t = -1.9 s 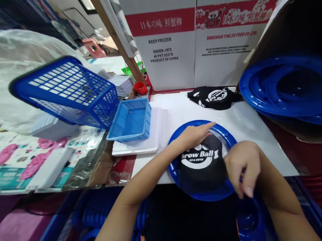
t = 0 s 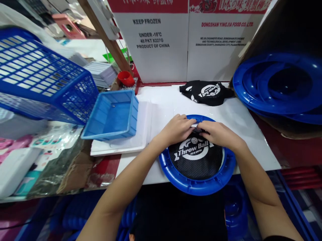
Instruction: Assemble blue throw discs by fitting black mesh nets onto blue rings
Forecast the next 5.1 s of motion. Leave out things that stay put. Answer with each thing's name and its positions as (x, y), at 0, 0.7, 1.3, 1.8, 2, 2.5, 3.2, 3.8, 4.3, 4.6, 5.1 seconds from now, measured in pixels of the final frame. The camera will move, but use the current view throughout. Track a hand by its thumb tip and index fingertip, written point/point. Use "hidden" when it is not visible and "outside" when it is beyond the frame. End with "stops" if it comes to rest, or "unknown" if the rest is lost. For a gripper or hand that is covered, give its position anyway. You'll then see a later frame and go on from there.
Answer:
blue plastic ring: (197, 155) (198, 155) (198, 155) (198, 155) (198, 155) (198, 155) (198, 155) (198, 162) (195, 162) stops
black mesh net with Throw Ball logo: (195, 151) (195, 147) (195, 147) (195, 147) (196, 146) (196, 145) (196, 144) (193, 149) (193, 147) (193, 150) (194, 152)
left hand: (192, 127)/(194, 125) (194, 117)/(196, 121) (194, 118)/(197, 120) (192, 118)/(197, 121) (192, 118)/(197, 120) (193, 117)/(197, 121) (195, 169)/(197, 154) (193, 175)/(193, 179) (194, 177)/(194, 180) (189, 179)/(190, 181) (199, 183)/(201, 182)
right hand: (202, 132)/(199, 133) (202, 125)/(197, 124) (203, 125)/(198, 123) (203, 124)/(197, 122) (205, 124)/(199, 122) (208, 127)/(201, 120) (208, 154)/(206, 155) (200, 172)/(197, 167) (199, 171)/(196, 170) (206, 178)/(203, 183) (207, 183)/(200, 183)

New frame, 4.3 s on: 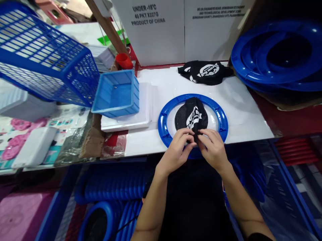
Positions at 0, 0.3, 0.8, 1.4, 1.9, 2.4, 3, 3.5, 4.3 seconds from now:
left hand: (193, 142)/(193, 144) (189, 145)/(190, 146) (198, 148)/(200, 147) (194, 140)/(200, 138) (191, 146)/(197, 146) (191, 147)/(197, 147) stops
right hand: (198, 139)/(196, 137) (204, 144)/(202, 147) (205, 149)/(199, 147) (203, 140)/(199, 139) (204, 144)/(198, 147) stops

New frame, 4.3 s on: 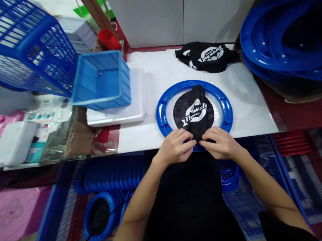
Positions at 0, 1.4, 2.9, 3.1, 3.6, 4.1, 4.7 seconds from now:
blue plastic ring: (195, 116) (195, 119) (195, 120) (195, 120) (196, 121) (195, 122) (185, 127)
black mesh net with Throw Ball logo: (194, 112) (191, 118) (189, 117) (190, 117) (190, 118) (190, 120) (184, 125)
left hand: (191, 142)/(195, 144) (169, 112)/(166, 109) (161, 109)/(164, 109) (160, 109)/(163, 110) (160, 112)/(164, 112) (158, 109)/(163, 116) (187, 113)/(187, 111)
right hand: (205, 142)/(199, 145) (169, 110)/(169, 113) (165, 105)/(166, 107) (163, 106)/(166, 108) (161, 105)/(165, 107) (175, 98)/(176, 97) (204, 112)/(202, 112)

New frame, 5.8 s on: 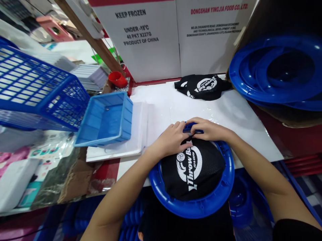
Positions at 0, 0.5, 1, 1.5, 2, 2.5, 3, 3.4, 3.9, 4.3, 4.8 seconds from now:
left hand: (191, 143)/(190, 136) (190, 132)/(190, 134) (187, 125)/(189, 128) (188, 125)/(189, 128) (189, 124)/(191, 127) (190, 124)/(190, 127) (190, 124)/(191, 128) (190, 124)/(191, 128) (190, 125)/(190, 128) (191, 123)/(191, 127) (198, 129)/(199, 130)
right hand: (194, 136)/(193, 138) (194, 135)/(193, 135) (194, 129)/(195, 130) (196, 127)/(198, 129) (194, 136)/(197, 136) (195, 137)/(202, 134) (195, 137)/(196, 139) (198, 135)/(207, 132) (199, 130)/(205, 133) (199, 128)/(207, 131) (200, 127)/(195, 129)

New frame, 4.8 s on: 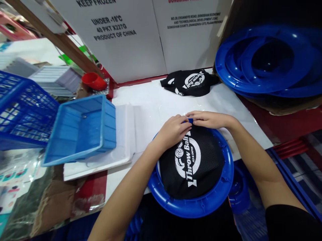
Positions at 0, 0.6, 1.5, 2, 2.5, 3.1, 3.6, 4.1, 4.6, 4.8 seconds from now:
left hand: (190, 127)/(191, 128) (188, 126)/(189, 126) (178, 126)/(178, 124) (172, 127)/(172, 129) (175, 136)/(173, 134) (176, 132)/(176, 132) (174, 128)/(175, 132) (175, 128)/(176, 131) (174, 127)/(175, 129) (178, 126)/(180, 127)
right hand: (192, 125)/(188, 127) (192, 123)/(188, 126) (192, 118)/(198, 123) (189, 128)/(178, 130) (185, 132)/(185, 131) (186, 127)/(188, 127) (186, 123)/(190, 126) (187, 124)/(189, 126) (185, 123)/(186, 125) (182, 127)/(182, 128)

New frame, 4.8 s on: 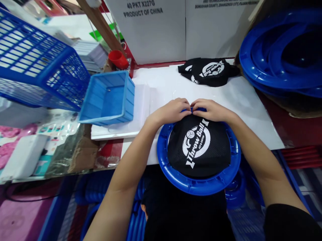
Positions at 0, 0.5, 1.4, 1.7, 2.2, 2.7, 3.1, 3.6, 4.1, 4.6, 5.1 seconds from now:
blue plastic ring: (199, 152) (198, 151) (203, 146) (197, 151) (198, 152) (200, 153) (200, 153) (200, 154) (197, 152) (194, 154) (193, 154)
left hand: (190, 112)/(190, 114) (189, 110)/(189, 114) (193, 118)/(188, 116) (193, 124)/(192, 119) (194, 126)/(189, 123) (189, 129)/(185, 123) (187, 124)/(185, 125) (189, 119)/(185, 117) (189, 115)/(188, 115) (185, 121)/(184, 119) (174, 119)/(174, 120)
right hand: (193, 113)/(193, 114) (192, 111)/(194, 114) (212, 107)/(223, 112) (208, 108)/(209, 110) (198, 122)/(195, 120) (199, 125)/(203, 124) (202, 123)/(206, 120) (201, 121)/(197, 115) (201, 116)/(203, 114) stops

